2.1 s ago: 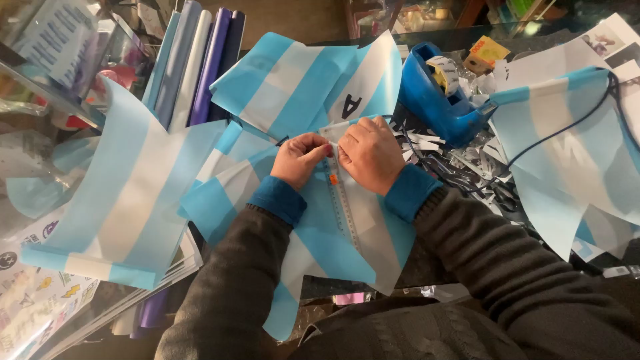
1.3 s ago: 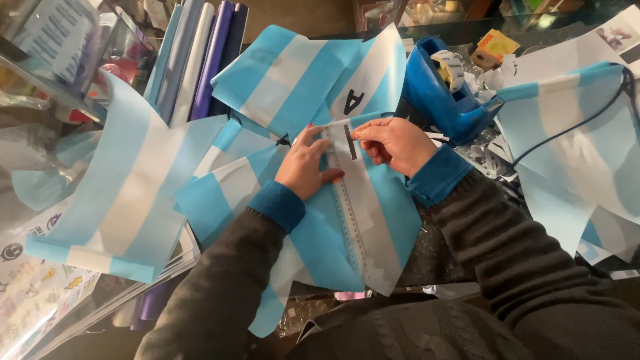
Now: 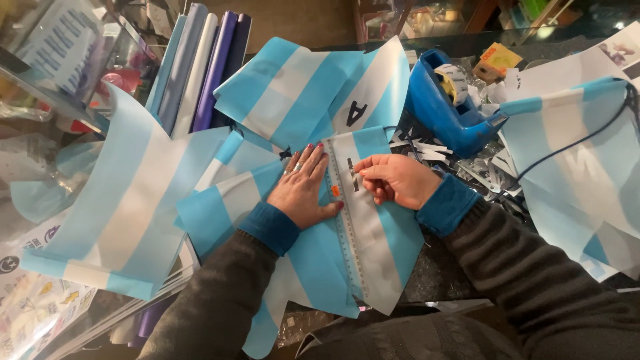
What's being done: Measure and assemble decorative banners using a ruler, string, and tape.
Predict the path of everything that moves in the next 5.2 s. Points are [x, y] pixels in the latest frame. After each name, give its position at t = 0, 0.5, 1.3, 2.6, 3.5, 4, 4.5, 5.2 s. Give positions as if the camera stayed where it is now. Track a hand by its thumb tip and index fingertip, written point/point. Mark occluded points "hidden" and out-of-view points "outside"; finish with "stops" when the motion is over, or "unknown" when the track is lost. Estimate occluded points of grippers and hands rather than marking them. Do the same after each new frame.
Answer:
black letter I cutout: [353, 174] [354, 174] [350, 186] [351, 195] stops
left hand: [339, 207]/[323, 155] [340, 203]/[323, 151] [347, 213]/[323, 152] [348, 214]/[324, 152] [335, 180]/[326, 155] [343, 171]/[328, 158] [344, 177]/[326, 156] [344, 177]/[327, 156]
right hand: [366, 170]/[357, 172] [366, 170]/[356, 173] [369, 179]/[353, 183] [366, 189]/[354, 192] [367, 185]/[355, 194] [367, 183]/[354, 195] stops

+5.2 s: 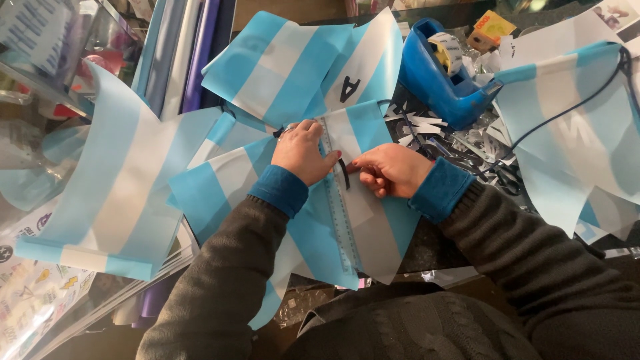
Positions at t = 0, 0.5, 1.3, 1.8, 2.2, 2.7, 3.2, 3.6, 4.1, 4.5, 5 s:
left hand: [337, 155]/[319, 134] [334, 154]/[318, 133] [342, 161]/[320, 132] [340, 153]/[318, 133] [329, 145]/[320, 132] [328, 146]/[320, 132] [341, 162]/[318, 134] [341, 161]/[318, 134] [322, 157]/[316, 133] stops

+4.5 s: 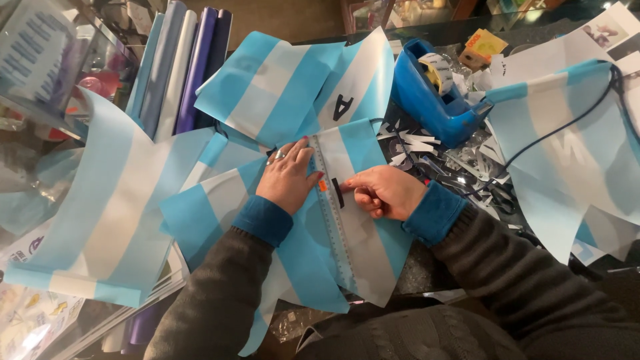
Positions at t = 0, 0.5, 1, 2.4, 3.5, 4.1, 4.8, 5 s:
left hand: [319, 175]/[309, 152] [319, 173]/[308, 152] [320, 174]/[310, 154] [333, 178]/[311, 149] stops
right hand: [353, 179]/[339, 193] [352, 178]/[338, 193] [350, 179]/[343, 192] [350, 171]/[348, 186] [353, 212]/[346, 204] [352, 215]/[349, 209] [353, 209]/[346, 201] [353, 212]/[347, 207]

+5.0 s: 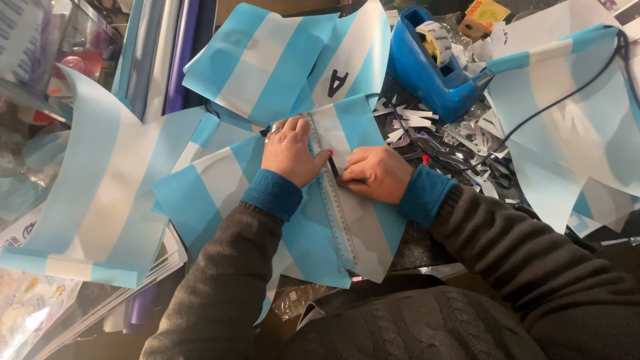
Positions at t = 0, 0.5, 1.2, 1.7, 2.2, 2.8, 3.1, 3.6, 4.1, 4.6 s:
clear ruler with orange sticker: [333, 193] [333, 193] [328, 191] [330, 192] [371, 155] [413, 140] [407, 148] stops
left hand: [328, 154]/[307, 125] [328, 154]/[307, 127] [310, 146]/[303, 126] [293, 134]/[299, 116] [289, 187]/[289, 166] [361, 196]/[329, 157] [355, 201]/[322, 160] [348, 195]/[309, 154] [354, 212]/[301, 157] [359, 210]/[309, 152]
right hand: [349, 187]/[343, 182] [348, 192]/[347, 189] [360, 205]/[338, 191] [346, 243]/[355, 223] [382, 189]/[391, 190] [427, 175]/[440, 175] [427, 180]/[447, 177] [344, 207]/[324, 179] [354, 229]/[326, 192] [393, 211]/[381, 188]

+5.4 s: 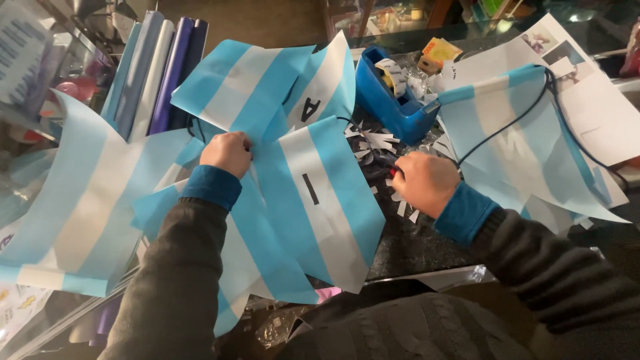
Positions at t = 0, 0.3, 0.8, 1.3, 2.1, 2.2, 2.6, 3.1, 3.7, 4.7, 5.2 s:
clear ruler with orange sticker: [385, 162] [408, 136] [407, 193] [398, 198] [402, 201] stops
black letter I cutout: [310, 189] [310, 189] [310, 189] [311, 195] [319, 195] [319, 194] [326, 193] [447, 178] [529, 160] [486, 152] [489, 159]
pointed blue and white pennant: [318, 200] [318, 200] [318, 200] [315, 204] [321, 193] [322, 192] [327, 192] [454, 170] [534, 158] [493, 161] [487, 189]
swallowtail blue and white pennant: [235, 250] [235, 249] [230, 250] [225, 245] [231, 237] [230, 236] [233, 233] [244, 221] [235, 214] [219, 208] [216, 205]
dark blue cord: [505, 127] [502, 125] [500, 127] [504, 130] [516, 125] [517, 123] [520, 113] [293, 114] [311, 106] [292, 106] [290, 105]
left hand: [249, 153]/[248, 145] [263, 161]/[251, 154] [263, 173]/[255, 163] [250, 144]/[247, 143] [225, 126]/[225, 119] [230, 124]/[229, 119] [236, 130]/[240, 119] [219, 117]/[222, 113] [177, 111]/[184, 110] [123, 123]/[120, 123] [120, 122]/[123, 124]
right hand: [395, 177]/[403, 171] [434, 162]/[438, 160] [446, 242]/[440, 216] [409, 225]/[410, 194] [412, 180]/[430, 139] [411, 170]/[415, 125] [386, 124]/[381, 116] [519, 85]/[511, 81] [601, 73]/[599, 65] [515, 81]/[519, 70] [412, 104]/[413, 97]

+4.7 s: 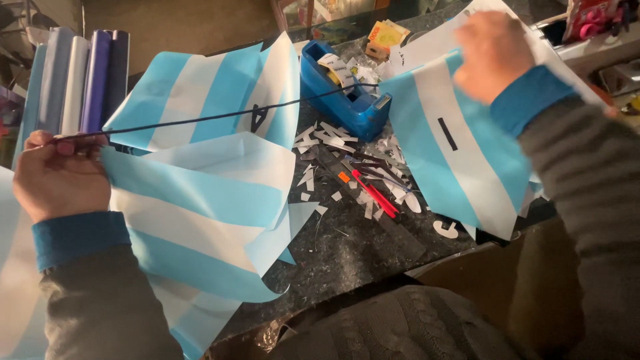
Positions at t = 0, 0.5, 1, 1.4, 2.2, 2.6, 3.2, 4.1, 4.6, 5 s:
black letter I cutout: [448, 134] [451, 141] [455, 148] [458, 155] [449, 133] [443, 136] [443, 136] [443, 136] [443, 136] hidden
pointed blue and white pennant: [455, 142] [453, 171] [457, 172] [467, 161] [458, 149] [449, 144] stops
swallowtail blue and white pennant: [185, 228] [182, 224] [181, 218] [187, 218] [206, 229] [213, 223] [277, 221] [258, 204] [257, 207] [257, 216]
dark blue cord: [245, 112] [242, 111] [250, 108] [257, 129] [273, 135] [271, 134] [279, 120] [331, 108] stops
left hand: [51, 152]/[48, 153] [49, 151]/[52, 153] [37, 156]/[40, 160] [47, 152]/[47, 155] [116, 127]/[118, 117] [134, 120]/[133, 110] [181, 160]/[176, 148] [199, 162]/[198, 162] [210, 158]/[207, 152] [209, 173]/[205, 162]
right hand: [467, 61]/[469, 49] [371, 94]/[371, 87] [406, 83]/[399, 76] [446, 109]/[451, 82] [448, 74]/[454, 71] [270, 188]/[259, 156] [287, 182]/[287, 170] [317, 185]/[314, 169] [278, 139]/[268, 104] [256, 137]/[250, 127]

